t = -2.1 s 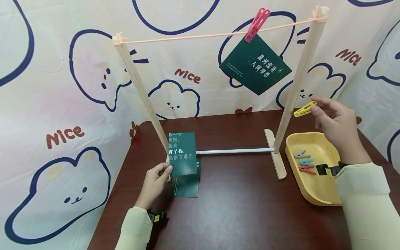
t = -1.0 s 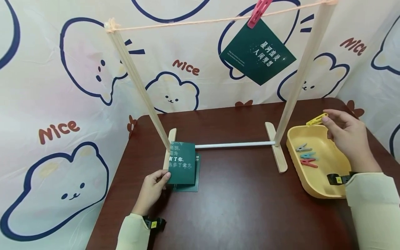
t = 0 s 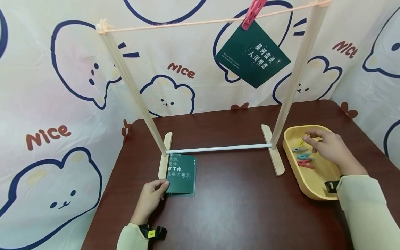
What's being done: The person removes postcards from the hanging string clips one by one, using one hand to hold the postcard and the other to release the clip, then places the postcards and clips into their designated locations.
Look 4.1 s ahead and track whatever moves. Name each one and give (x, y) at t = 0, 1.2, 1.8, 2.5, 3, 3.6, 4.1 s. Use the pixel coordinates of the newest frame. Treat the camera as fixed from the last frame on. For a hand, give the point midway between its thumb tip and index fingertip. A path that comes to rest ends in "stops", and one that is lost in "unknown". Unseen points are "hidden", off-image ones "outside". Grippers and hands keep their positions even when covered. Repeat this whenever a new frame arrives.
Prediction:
yellow clothespin: (304, 140) (298, 152) (295, 151) stops
left hand: (165, 182) (166, 182) (166, 182) (166, 174) (158, 136) (162, 110) (173, 82)
right hand: (299, 135) (294, 143) (294, 143) (311, 129) (324, 105) (339, 56) (347, 3)

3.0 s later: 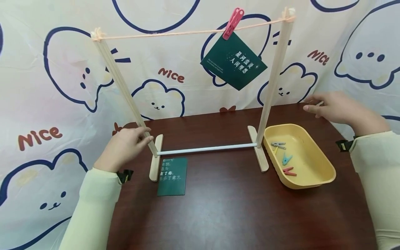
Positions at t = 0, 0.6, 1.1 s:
left hand: (149, 136) (153, 111) (163, 85)
right hand: (299, 106) (308, 63) (309, 20)

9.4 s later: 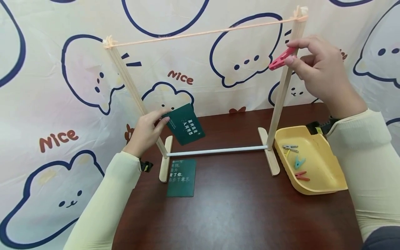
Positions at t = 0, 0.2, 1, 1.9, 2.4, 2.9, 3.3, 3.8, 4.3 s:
green postcard with two bold text lines: (185, 124) (183, 129) (174, 142) (171, 154) (173, 161) (176, 166) (177, 169) (180, 174) (181, 175)
large pink clothespin: (283, 58) (284, 63) (293, 76) (299, 93) (303, 102) (306, 106) (305, 112) (300, 124) (299, 130)
left hand: (167, 114) (165, 118) (159, 128) (159, 137) (161, 143) (166, 147) (168, 150) (170, 155) (172, 156)
right hand: (282, 53) (284, 57) (294, 70) (300, 89) (304, 96) (305, 101) (303, 107) (298, 116) (296, 124)

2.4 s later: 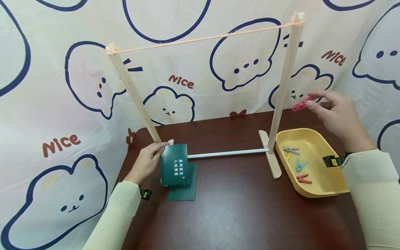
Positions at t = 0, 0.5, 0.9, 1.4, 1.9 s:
green postcard with two bold text lines: (174, 165) (177, 169) (179, 172) (182, 177) (182, 178)
large pink clothespin: (303, 104) (306, 108) (305, 114) (300, 126) (300, 132)
left hand: (163, 146) (167, 151) (169, 153) (171, 158) (174, 159)
right hand: (303, 99) (305, 104) (303, 109) (298, 118) (297, 126)

